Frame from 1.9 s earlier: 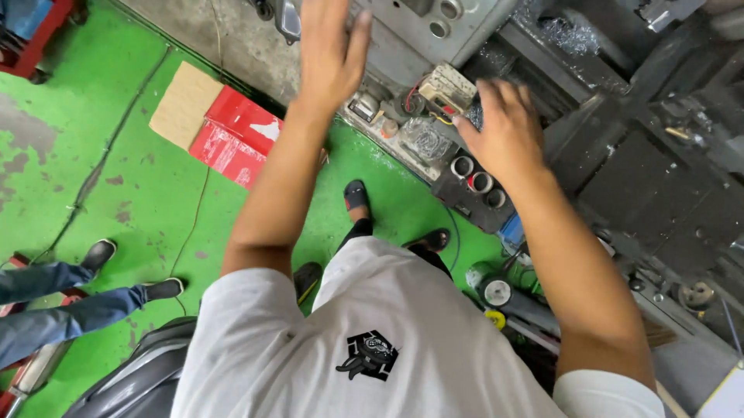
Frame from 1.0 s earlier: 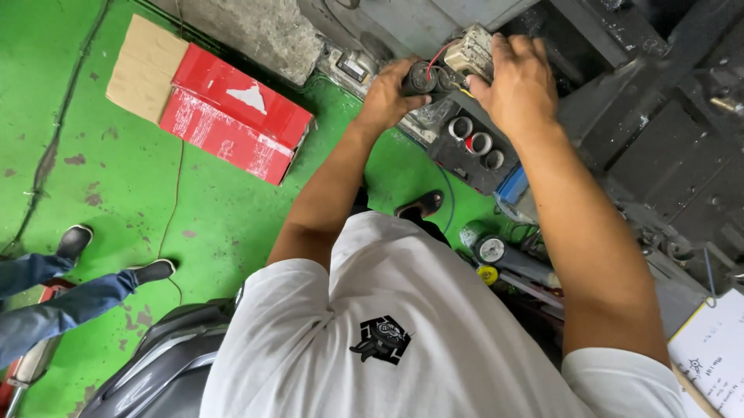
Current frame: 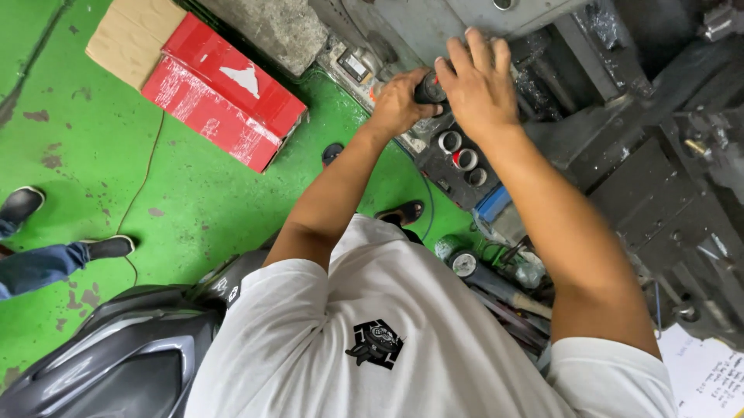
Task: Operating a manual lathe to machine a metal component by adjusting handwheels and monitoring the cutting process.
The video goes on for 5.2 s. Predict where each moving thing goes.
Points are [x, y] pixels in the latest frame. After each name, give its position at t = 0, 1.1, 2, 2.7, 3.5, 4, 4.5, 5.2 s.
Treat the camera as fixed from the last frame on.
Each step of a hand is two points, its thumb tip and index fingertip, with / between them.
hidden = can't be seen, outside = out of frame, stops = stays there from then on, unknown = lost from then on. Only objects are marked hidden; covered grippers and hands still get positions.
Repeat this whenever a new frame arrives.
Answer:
black handwheel with tan stripe: hidden hidden [555, 249] [555, 249] [555, 249] [550, 246] [549, 246] [531, 236]
left hand: [438, 110]/[433, 74] [436, 109]/[434, 73] [334, 159]/[323, 139] [376, 190]/[367, 176] [591, 279]/[564, 235] [584, 278]/[562, 233] [580, 279]/[564, 234] [549, 233]/[548, 234]
right hand: [453, 75]/[443, 62] [459, 81]/[443, 50] [593, 291]/[605, 285] [567, 267]/[576, 271] [575, 268]/[576, 256] [577, 270]/[576, 257] [576, 271]/[576, 256] [564, 260]/[568, 247]

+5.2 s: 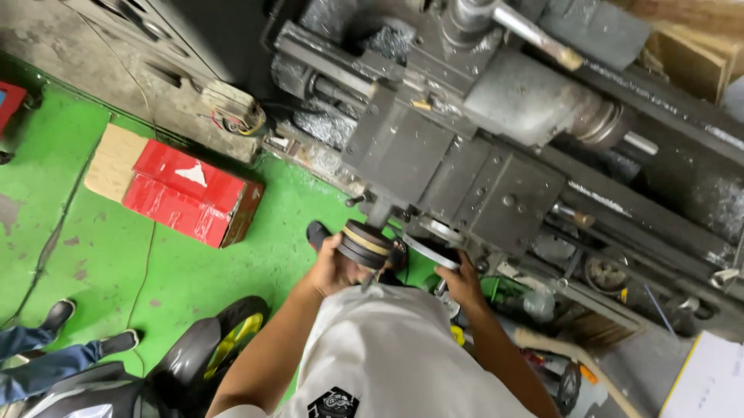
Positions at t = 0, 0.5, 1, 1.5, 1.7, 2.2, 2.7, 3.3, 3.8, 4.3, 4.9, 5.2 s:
left hand: [344, 233]/[373, 237] [391, 272]/[342, 225] [345, 238]/[364, 229] [388, 268]/[344, 227] [371, 257]/[345, 229] [371, 249]/[341, 223] [357, 244]/[353, 227] [380, 263]/[347, 216] [357, 245]/[353, 220] [352, 249]/[351, 229] [355, 245]/[361, 227] [347, 240]/[367, 230]

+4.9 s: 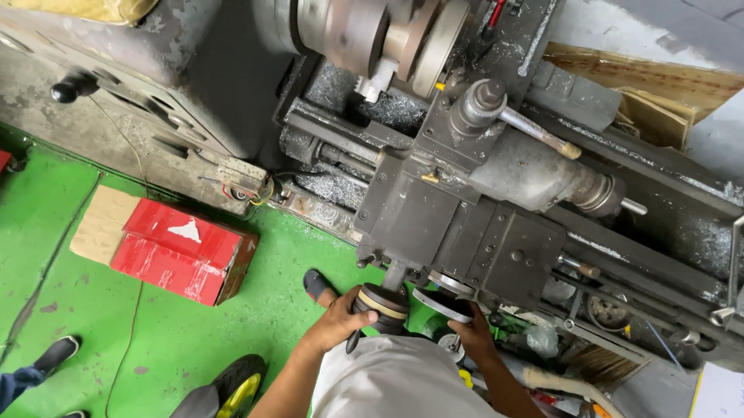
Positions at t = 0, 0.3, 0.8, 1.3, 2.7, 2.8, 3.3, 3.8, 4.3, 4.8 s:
left hand: [376, 314]/[375, 291] [366, 308]/[381, 293] [351, 289]/[404, 303] [389, 315]/[363, 279] [459, 321]/[424, 291] [458, 322]/[424, 291] [452, 326]/[415, 288] [367, 329]/[340, 299] [384, 322]/[361, 288] [385, 312]/[350, 280]

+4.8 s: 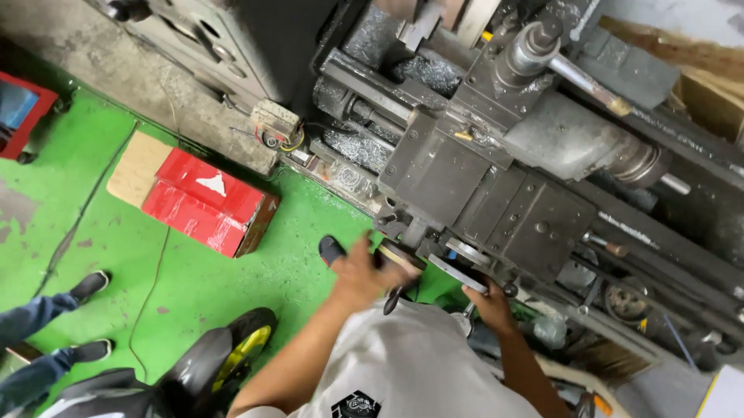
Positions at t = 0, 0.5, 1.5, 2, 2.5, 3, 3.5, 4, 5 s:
left hand: [402, 262]/[369, 231] [413, 281]/[382, 232] [416, 282]/[375, 231] [415, 283]/[376, 231] [395, 261]/[382, 237] [362, 245]/[411, 261] [392, 269]/[359, 230] [421, 263]/[406, 248] [470, 286]/[437, 256]

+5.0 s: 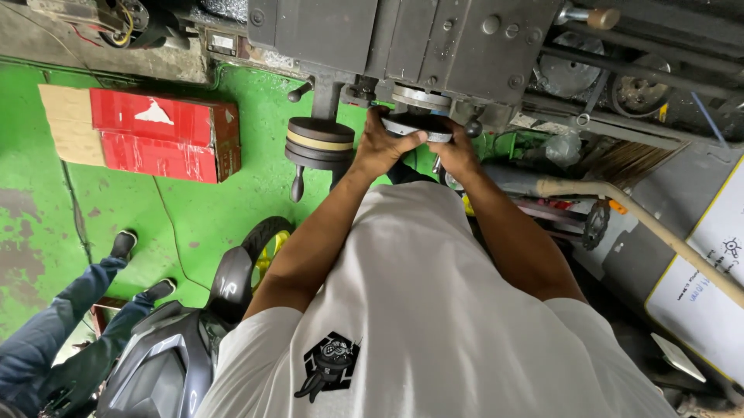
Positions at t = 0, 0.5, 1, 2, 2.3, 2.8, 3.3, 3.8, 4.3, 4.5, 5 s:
black handwheel with tan stripe: [320, 143] [320, 143] [320, 143] [320, 143] [336, 140] [337, 138] [333, 135] [331, 133] [329, 133] [328, 134] [322, 132]
left hand: [426, 135]/[387, 110] [425, 136]/[387, 111] [425, 137]/[385, 114] [295, 156]/[292, 148] [373, 168]/[287, 111] [290, 126]/[270, 109] [341, 155]/[292, 102] [346, 157]/[283, 103] [346, 158]/[284, 104] [345, 158]/[283, 103] [322, 151]/[286, 107]
right hand: [423, 141]/[424, 123] [415, 153]/[443, 160] [401, 177]/[422, 187] [434, 140]/[441, 129] [433, 131]/[440, 124] [430, 131]/[439, 120] [434, 133]/[442, 123] [430, 134]/[441, 125] stops

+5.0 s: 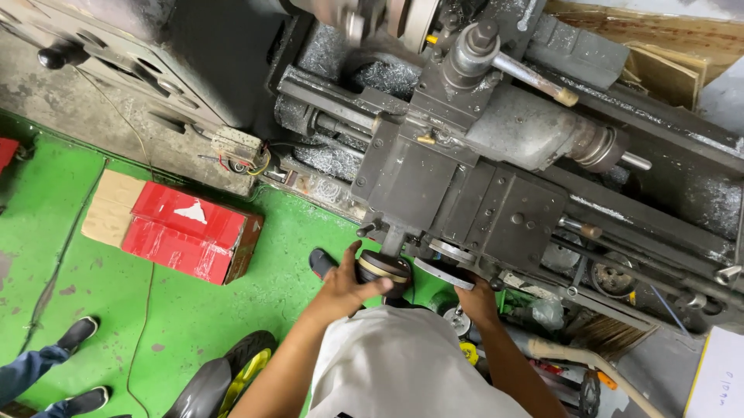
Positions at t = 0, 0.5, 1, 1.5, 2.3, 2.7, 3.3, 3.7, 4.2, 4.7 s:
left hand: [390, 286]/[358, 245] [353, 261]/[398, 261] [305, 260]/[309, 249] [453, 282]/[426, 256] [462, 287]/[429, 262] [462, 287]/[428, 262] [354, 291]/[334, 260] [367, 274]/[374, 268] [410, 298]/[356, 249] [409, 298]/[357, 246]

